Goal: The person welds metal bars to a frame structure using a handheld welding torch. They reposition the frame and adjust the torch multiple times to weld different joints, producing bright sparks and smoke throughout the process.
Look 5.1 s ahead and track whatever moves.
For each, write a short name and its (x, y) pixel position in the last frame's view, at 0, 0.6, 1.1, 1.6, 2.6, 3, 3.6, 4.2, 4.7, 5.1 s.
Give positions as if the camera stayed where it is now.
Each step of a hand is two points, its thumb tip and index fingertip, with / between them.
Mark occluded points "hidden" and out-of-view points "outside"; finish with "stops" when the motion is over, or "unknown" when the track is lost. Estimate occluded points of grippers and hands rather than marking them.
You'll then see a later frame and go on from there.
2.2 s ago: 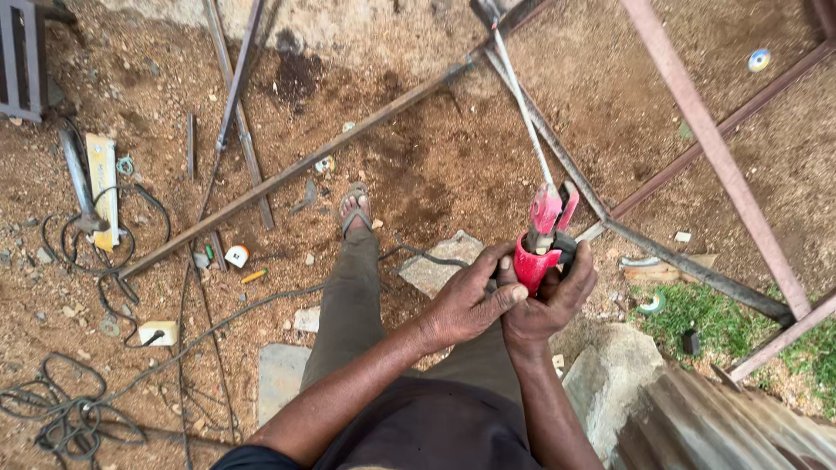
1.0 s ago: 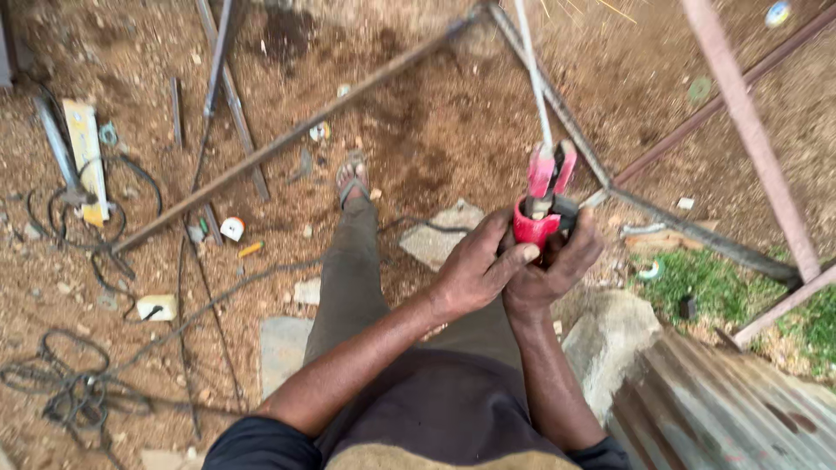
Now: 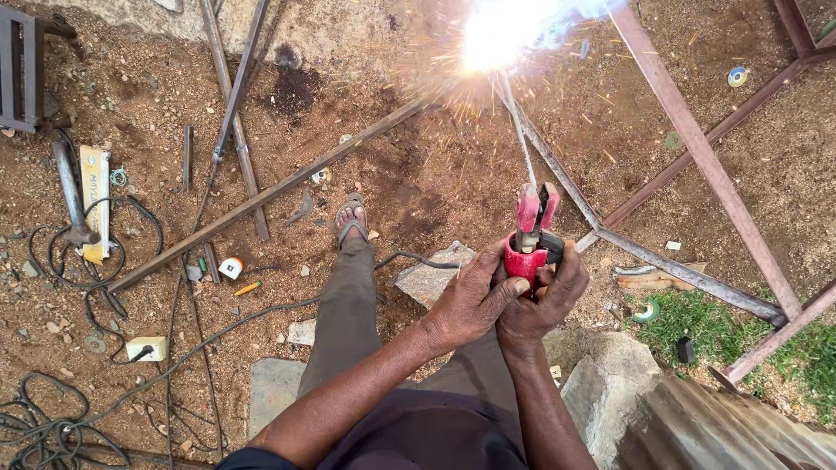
red welding torch (electrode holder with rod): (526, 243) (528, 239) (526, 235) (573, 242) (551, 187) (552, 180) (554, 177) (552, 172) (551, 170) (548, 166)
left hand: (525, 285)/(517, 235) (525, 280)/(518, 230) (524, 277)/(518, 230) (553, 293)/(539, 242) (531, 256)/(517, 196) (530, 254)/(518, 197) (535, 251)/(520, 196) (532, 249)/(516, 193) (531, 244)/(516, 188) (528, 240)/(514, 188)
right hand: (504, 259)/(568, 245) (506, 255)/(570, 240) (502, 254)/(568, 238) (538, 261)/(611, 252) (518, 217)/(600, 188) (518, 215)/(602, 179) (520, 210)/(604, 175) (517, 207)/(598, 171) (518, 205)/(598, 173) (516, 201)/(599, 163)

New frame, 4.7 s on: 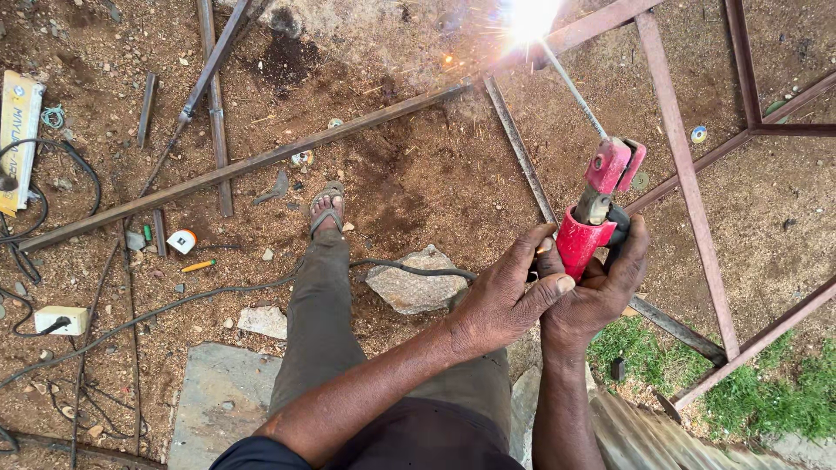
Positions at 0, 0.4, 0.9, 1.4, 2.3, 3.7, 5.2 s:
red welding torch (electrode holder with rod): (592, 213) (589, 208) (612, 215) (518, 220) (524, 195) (501, 203) (501, 199)
left hand: (566, 284)/(549, 222) (565, 279)/(546, 221) (575, 277)/(556, 211) (505, 278)/(492, 226) (508, 268)/(489, 213) (491, 261)/(476, 214) (491, 258)/(477, 211)
right hand: (550, 239)/(636, 224) (549, 236)/(639, 215) (554, 233)/(654, 224) (491, 242)/(577, 228) (497, 228)/(561, 214) (481, 234)/(540, 215) (483, 230)/(541, 213)

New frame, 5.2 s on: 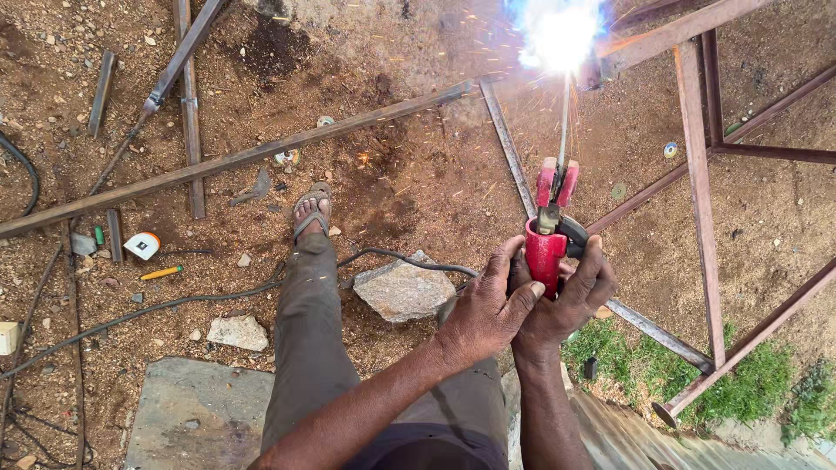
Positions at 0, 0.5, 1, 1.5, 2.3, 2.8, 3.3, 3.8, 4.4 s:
red welding torch (electrode holder with rod): (547, 226) (547, 227) (562, 298) (542, 260) (528, 264) (425, 180) (449, 147) outside outside
left hand: (541, 288)/(518, 235) (539, 284)/(516, 232) (410, 316)/(403, 293) (365, 339)/(362, 322) outside outside outside unknown
right hand: (522, 254)/(595, 243) (526, 248)/(596, 236) (543, 317)/(600, 304) (515, 282)/(591, 275) (510, 304)/(562, 277) (405, 207)/(456, 186) (401, 137)/(467, 179) outside outside

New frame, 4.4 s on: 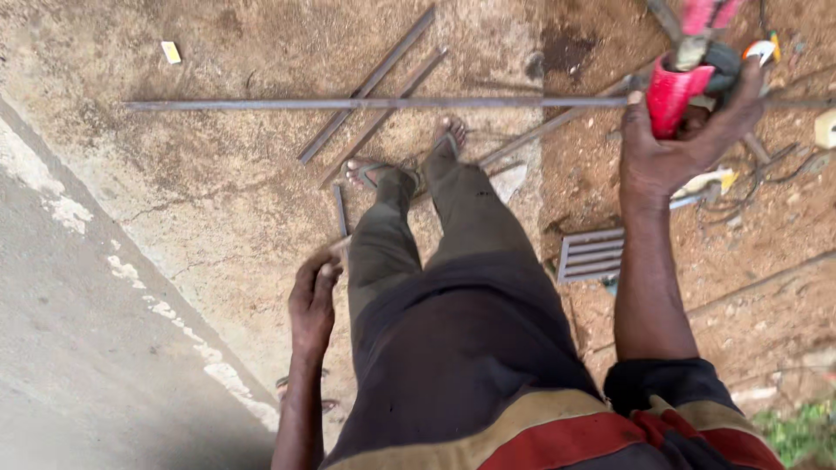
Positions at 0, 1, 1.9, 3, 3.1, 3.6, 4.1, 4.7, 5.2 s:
red welding torch (electrode holder with rod): (686, 63) outside outside outside outside outside outside outside outside
left hand: (330, 275)/(330, 260) (401, 247)/(398, 238) (411, 242)/(407, 231) (405, 240)/(402, 231) (405, 240)/(402, 231) (406, 240)/(402, 231) (404, 242)/(399, 239) (411, 239)/(409, 231) (411, 242)/(407, 233)
right hand: (639, 98)/(752, 72) outside outside outside outside outside outside outside outside

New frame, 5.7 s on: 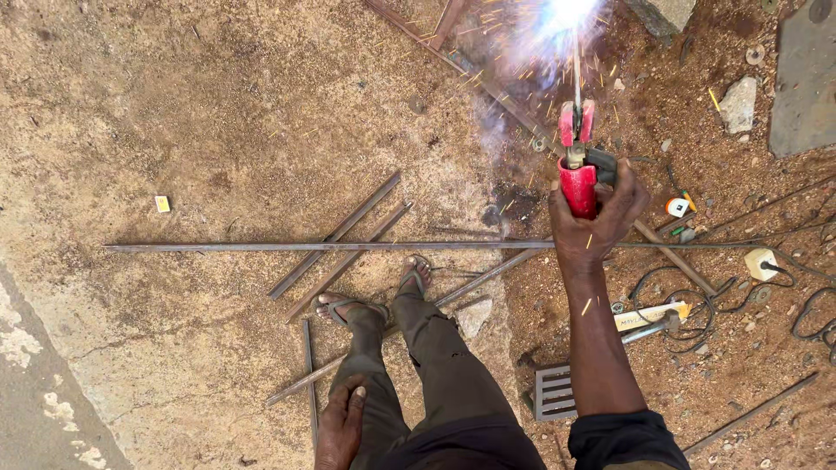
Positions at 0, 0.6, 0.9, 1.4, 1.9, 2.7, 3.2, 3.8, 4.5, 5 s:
red welding torch (electrode holder with rod): (576, 161) (578, 158) (578, 157) (583, 159) (587, 155) (586, 157) (585, 157) (583, 153) (586, 147) (588, 145)
left hand: (358, 389)/(358, 378) (480, 301)/(474, 276) (583, 275)/(551, 224) (587, 271)/(555, 218) (590, 271)/(557, 219) (587, 267)/(557, 218) (589, 268)/(554, 223) (588, 266)/(549, 218) (586, 263)/(558, 216) (587, 260)/(558, 214)
right hand: (557, 182)/(621, 164) (561, 182)/(624, 159) (560, 183)/(626, 156) (564, 183)/(632, 157) (566, 181)/(634, 155) (567, 183)/(634, 156) (564, 186)/(631, 156) (565, 182)/(628, 149) (566, 175)/(632, 146) (567, 175)/(634, 145)

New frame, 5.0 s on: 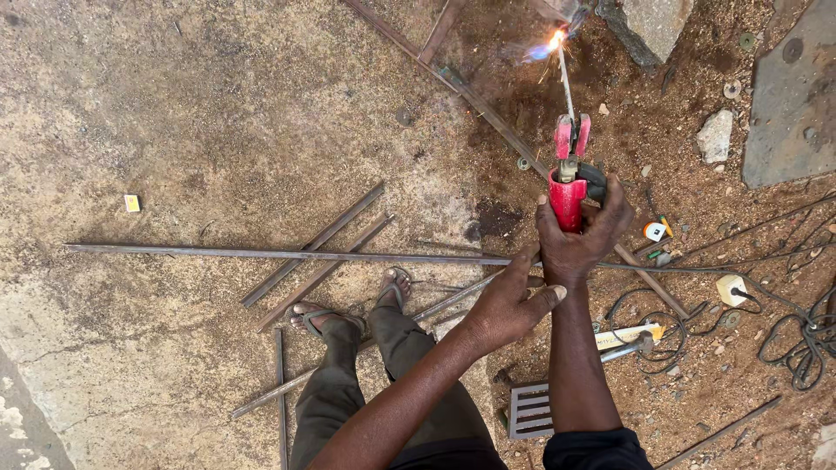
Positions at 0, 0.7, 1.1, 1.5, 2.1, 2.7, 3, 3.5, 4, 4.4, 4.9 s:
red welding torch (electrode holder with rod): (568, 174) (575, 174) (578, 170) (579, 168) (573, 165) (579, 163) (580, 166) (579, 162) (578, 158) (577, 164) (574, 154)
right hand: (547, 202)/(613, 177) (549, 196)/(618, 172) (550, 196)/(622, 169) (553, 195)/(622, 168) (552, 193)/(619, 164) (550, 193)/(619, 166) (553, 193)/(623, 165) (555, 190)/(626, 161) (552, 191)/(619, 161) (551, 194)/(620, 165) (549, 185)/(618, 154)

